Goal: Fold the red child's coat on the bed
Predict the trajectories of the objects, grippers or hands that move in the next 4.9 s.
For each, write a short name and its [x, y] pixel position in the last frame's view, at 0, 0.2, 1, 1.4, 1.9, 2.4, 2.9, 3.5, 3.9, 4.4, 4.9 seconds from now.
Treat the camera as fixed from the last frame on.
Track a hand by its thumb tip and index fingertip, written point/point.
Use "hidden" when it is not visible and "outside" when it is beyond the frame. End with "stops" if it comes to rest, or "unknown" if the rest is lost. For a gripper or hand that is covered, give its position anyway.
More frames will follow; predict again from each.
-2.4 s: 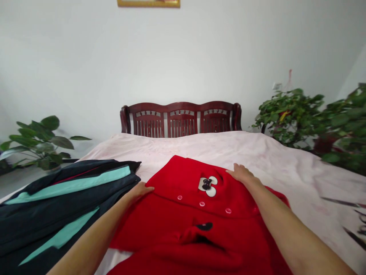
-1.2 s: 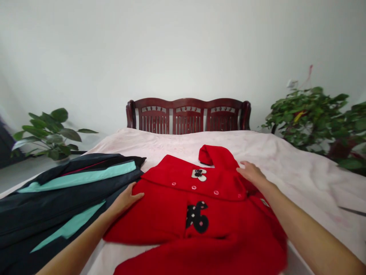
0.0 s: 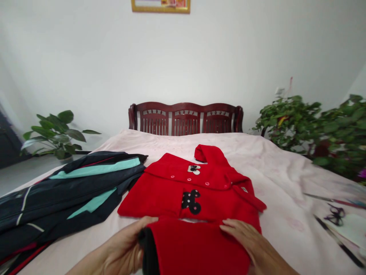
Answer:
red child's coat: [193, 200] [193, 191] [192, 192] [196, 200] [195, 200] [196, 199] [195, 199] [195, 200] [193, 200] [194, 202] [194, 204]
left hand: [158, 220]/[163, 226] [168, 181]/[172, 181] [135, 220]/[152, 210] [164, 232]/[168, 221] [179, 232]/[182, 212] [179, 231]/[182, 212] [180, 232]/[181, 213] [180, 232]/[181, 212] [179, 231]/[181, 213] [177, 232]/[181, 218] [177, 232]/[181, 218]
right hand: [245, 251]/[224, 231] [233, 225]/[224, 214] [246, 213]/[239, 204] [226, 208]/[218, 201] [194, 193]/[192, 195] [187, 193]/[188, 197] [191, 189]/[190, 191] [187, 191]/[187, 193] [192, 203]/[191, 206] [195, 235]/[194, 239] [197, 236]/[194, 240]

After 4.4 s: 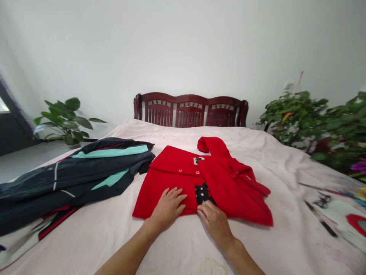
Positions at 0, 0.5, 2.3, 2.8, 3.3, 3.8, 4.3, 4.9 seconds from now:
left hand: [184, 206]/[188, 196] [184, 206]/[187, 195] [181, 209]/[183, 196] [181, 209]/[183, 196] [181, 208]/[183, 196] [178, 209]/[183, 196] stops
right hand: [200, 208]/[198, 211] [202, 209]/[199, 212] [205, 170]/[204, 172] [210, 165]/[209, 166] [203, 171]/[203, 174] [212, 173]/[210, 178] [221, 177]/[227, 174] [227, 169]/[230, 169]

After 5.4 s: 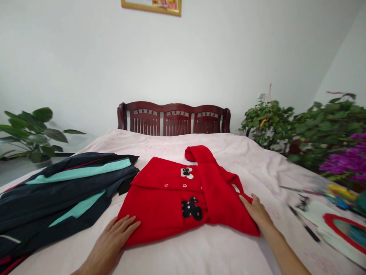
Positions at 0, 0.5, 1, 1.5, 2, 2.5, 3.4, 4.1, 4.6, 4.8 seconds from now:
left hand: [117, 243]/[142, 222] [120, 259]/[141, 238] [160, 189]/[160, 180] [160, 191]/[160, 181] [160, 190]/[160, 181] [160, 190]/[159, 181] [155, 198]/[156, 187] [146, 220]/[149, 204] [134, 214]/[134, 201] [134, 214]/[134, 201]

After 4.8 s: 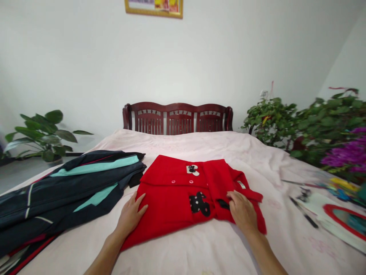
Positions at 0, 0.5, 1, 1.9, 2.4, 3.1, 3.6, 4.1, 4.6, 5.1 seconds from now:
left hand: [145, 204]/[144, 194] [145, 204]/[143, 194] [145, 204]/[143, 194] [144, 204]/[143, 194] [145, 204]/[144, 195] [145, 205]/[144, 194] [136, 204]/[139, 196] [114, 245]/[129, 214] [146, 185]/[146, 188] [155, 168]/[154, 169]
right hand: [234, 200]/[227, 196] [234, 200]/[228, 193] [224, 195]/[222, 196] [230, 197]/[229, 198] [228, 181]/[226, 181] [238, 178]/[237, 181] [236, 191]/[232, 186] [172, 230]/[171, 221] [178, 196]/[174, 189] [158, 205]/[159, 191]

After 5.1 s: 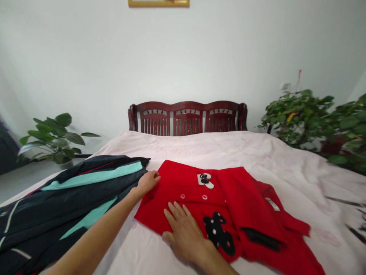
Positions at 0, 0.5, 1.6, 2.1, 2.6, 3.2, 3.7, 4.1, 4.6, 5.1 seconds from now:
red child's coat: [213, 209] [213, 204] [217, 210] [224, 213] [245, 221] [279, 217] [269, 219] [275, 215] [273, 169] [253, 200]
right hand: [163, 232]/[164, 210] [165, 228]/[162, 210] [162, 202]/[168, 187] [169, 195]/[169, 184] [183, 177]/[183, 183] [273, 179]/[266, 180] [279, 199]/[279, 204] unknown

